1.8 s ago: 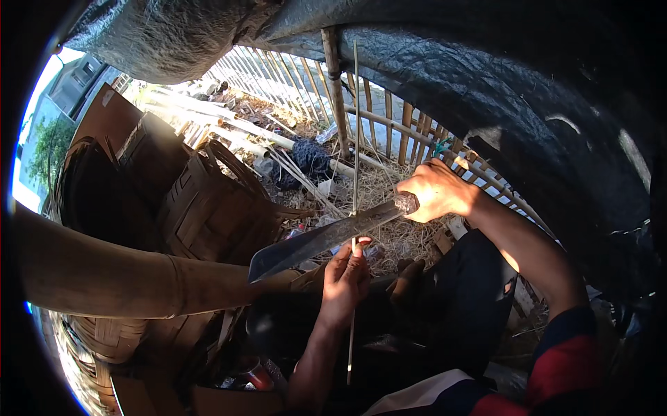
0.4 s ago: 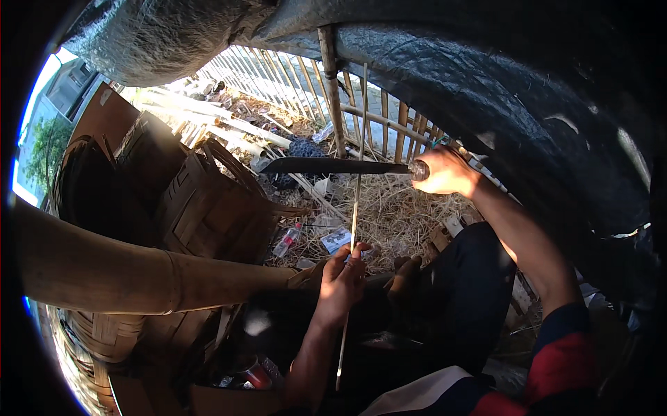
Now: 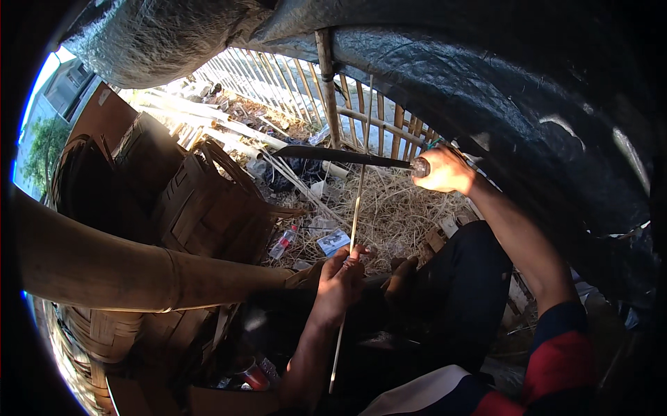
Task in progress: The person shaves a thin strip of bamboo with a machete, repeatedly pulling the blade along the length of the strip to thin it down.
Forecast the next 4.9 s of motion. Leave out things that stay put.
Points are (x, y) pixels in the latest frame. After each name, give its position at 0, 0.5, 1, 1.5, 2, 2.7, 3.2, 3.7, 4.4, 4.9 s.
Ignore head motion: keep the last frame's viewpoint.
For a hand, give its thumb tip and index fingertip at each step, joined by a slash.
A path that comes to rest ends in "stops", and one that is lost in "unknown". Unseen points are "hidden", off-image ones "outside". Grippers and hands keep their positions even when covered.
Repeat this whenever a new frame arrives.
machete: (356, 158) (365, 148) (374, 139) (398, 110) (371, 143) (411, 112) (370, 185) (385, 159) (387, 159) (423, 130)
thin bamboo strip: (354, 229) (357, 232) (362, 232) (370, 233) (357, 227) (364, 231) (360, 237) (360, 237) (358, 244) (366, 242)
left hand: (356, 251)/(367, 252) (356, 253)/(366, 257) (359, 258)/(368, 263) (366, 260)/(375, 262) (359, 266)/(362, 258) (351, 274)/(354, 263) (356, 261)/(365, 262) (356, 267)/(363, 265) (359, 269)/(366, 264) (362, 274)/(369, 275)
right hand: (417, 179)/(425, 175) (418, 175)/(427, 172) (428, 170)/(435, 165) (438, 154)/(455, 150) (424, 170)/(431, 162) (450, 164)/(460, 160) (424, 188)/(431, 179) (435, 186)/(444, 176) (436, 185)/(451, 175) (455, 168)/(465, 160)

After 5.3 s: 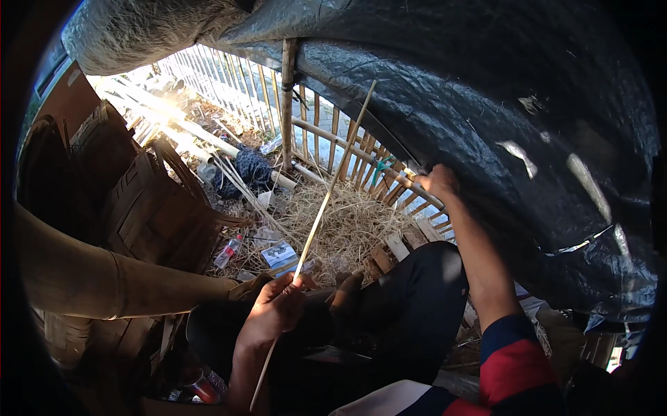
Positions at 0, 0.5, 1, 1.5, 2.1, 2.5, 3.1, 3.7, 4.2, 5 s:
machete: (394, 137) (384, 133) (274, 246) (268, 280) (265, 274) (274, 267) (282, 244) (270, 274) (281, 261) (298, 181)
thin bamboo strip: (310, 241) (279, 220) (268, 208) (295, 200) (289, 214) (294, 215) (280, 222) (287, 224) (290, 226) (286, 230)
left hand: (298, 280)/(309, 288) (278, 255)/(291, 264) (276, 256)/(293, 271) (294, 268)/(310, 276) (290, 265)/(301, 275) (293, 258)/(306, 267) (280, 259)/(293, 272) (290, 267)/(302, 275) (289, 265)/(299, 271) (284, 263)/(295, 274)
right hand: (413, 180)/(431, 176) (398, 179)/(409, 178) (344, 232)/(350, 219) (328, 246)/(328, 231) (328, 245)/(326, 227) (337, 235)/(339, 219) (347, 225)/(352, 212) (334, 247)/(332, 228) (344, 235)/(347, 218) (361, 204)/(368, 196)

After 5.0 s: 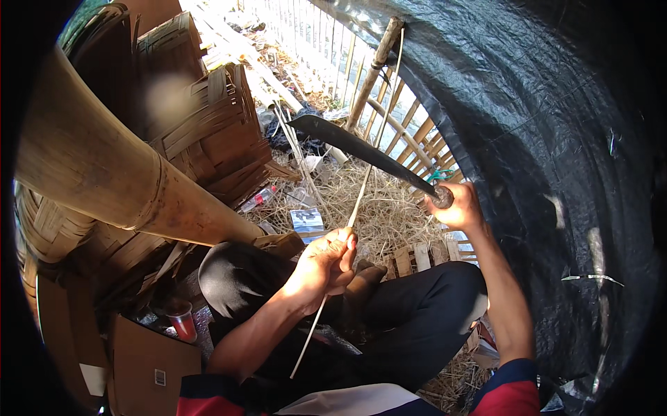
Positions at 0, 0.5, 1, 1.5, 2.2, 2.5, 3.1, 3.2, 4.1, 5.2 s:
machete: (375, 158) (322, 229) (335, 218) (346, 213) (353, 209) (331, 216) (352, 197) (343, 206) (383, 177) (385, 181)
thin bamboo strip: (360, 200) (365, 199) (368, 199) (366, 210) (363, 217) (371, 216) (378, 227) (376, 230) (383, 232) (361, 257)
left hand: (345, 231)/(351, 246) (349, 233)/(357, 249) (354, 232)/(359, 251) (354, 233)/(358, 251) (354, 238)/(358, 253) (363, 242)/(367, 256) (366, 250)/(369, 262) (367, 253)/(369, 264) (365, 261)/(366, 275) (323, 326)/(321, 338)
right hand: (426, 203)/(435, 199) (398, 226)/(407, 210) (406, 225)/(412, 208) (411, 222)/(416, 206) (421, 223)/(428, 211) (400, 221)/(406, 204) (419, 215)/(424, 203) (412, 215)/(418, 201) (435, 207)/(441, 197) (434, 211)/(441, 200)

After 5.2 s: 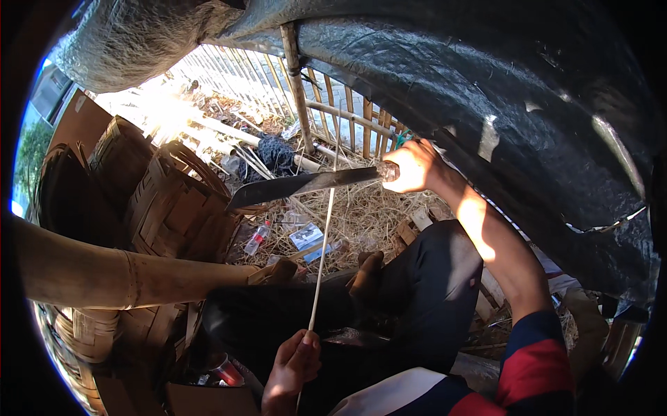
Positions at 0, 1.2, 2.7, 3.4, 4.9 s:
machete: (325, 180) (301, 186) (371, 105) (244, 200) (289, 233)
thin bamboo strip: (322, 262) (323, 270) (283, 281) (280, 153) (311, 178)
left hand: (311, 335)/(315, 346) (304, 365)/(309, 379) (281, 367)/(287, 367) (284, 225)/(297, 230) (306, 239)/(314, 256)
right hand: (386, 184)/(389, 170) (361, 176)/(371, 169) (408, 152)/(421, 148) (317, 209)/(332, 198) (358, 213)/(362, 195)

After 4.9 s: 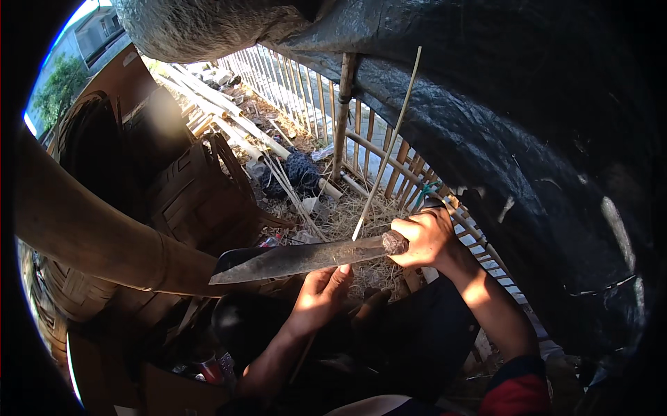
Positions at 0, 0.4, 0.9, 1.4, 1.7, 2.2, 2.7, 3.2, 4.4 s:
machete: (325, 255) (341, 230) (356, 203) (342, 222) (331, 242) (361, 209) (345, 212) (341, 210) (359, 183)
thin bamboo strip: (366, 211) (355, 215) (364, 217) (371, 213) (375, 214) (364, 224) (369, 227) (363, 236) (358, 266)
left hand: (347, 265)/(351, 282) (336, 268)/(339, 280) (342, 275)/(346, 283) (345, 279)/(345, 289) (346, 281)/(347, 291) (341, 280)/(340, 291) (344, 283)/(344, 295) (337, 296)/(337, 308) (323, 351)/(323, 361)
right hand: (393, 251)/(402, 236) (411, 239)/(420, 223) (420, 231)/(431, 223) (409, 238)/(415, 219) (401, 244)/(411, 228) (424, 230)/(432, 214) (410, 233)/(415, 215) (406, 227)/(413, 216) (415, 220)/(426, 215)

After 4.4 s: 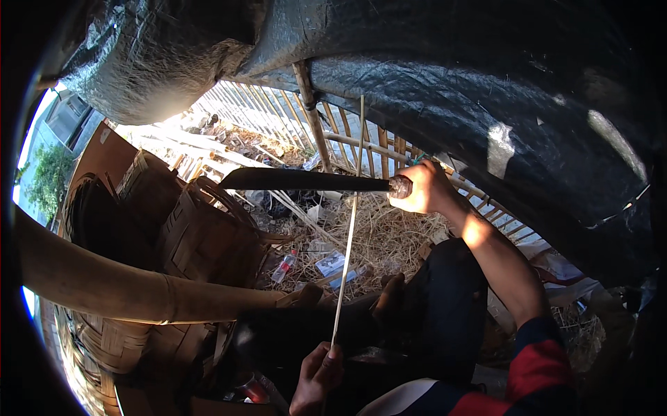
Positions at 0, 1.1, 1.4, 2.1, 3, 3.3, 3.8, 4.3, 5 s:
machete: (328, 182) (340, 249) (374, 135) (358, 140) (332, 206) (349, 161) (373, 108) (341, 158) (336, 170)
thin bamboo strip: (347, 260) (335, 272) (343, 272) (353, 266) (349, 281) (354, 281) (331, 266) (329, 221) (328, 218)
left hand: (333, 348)/(337, 358) (329, 351)/(335, 357) (336, 364)/(343, 372) (340, 355)/(347, 360) (331, 368)/(341, 377) (333, 370)/(342, 378) (328, 320)/(334, 320) (319, 288)/(326, 283) (323, 284)/(336, 279)
right hand: (393, 199)/(403, 192) (398, 226)/(401, 213) (415, 181)/(429, 176) (411, 193)/(426, 192) (400, 209)/(408, 197) (409, 189)/(421, 183) (406, 182)/(415, 176) (381, 208)/(389, 205) (385, 222)/(388, 220)

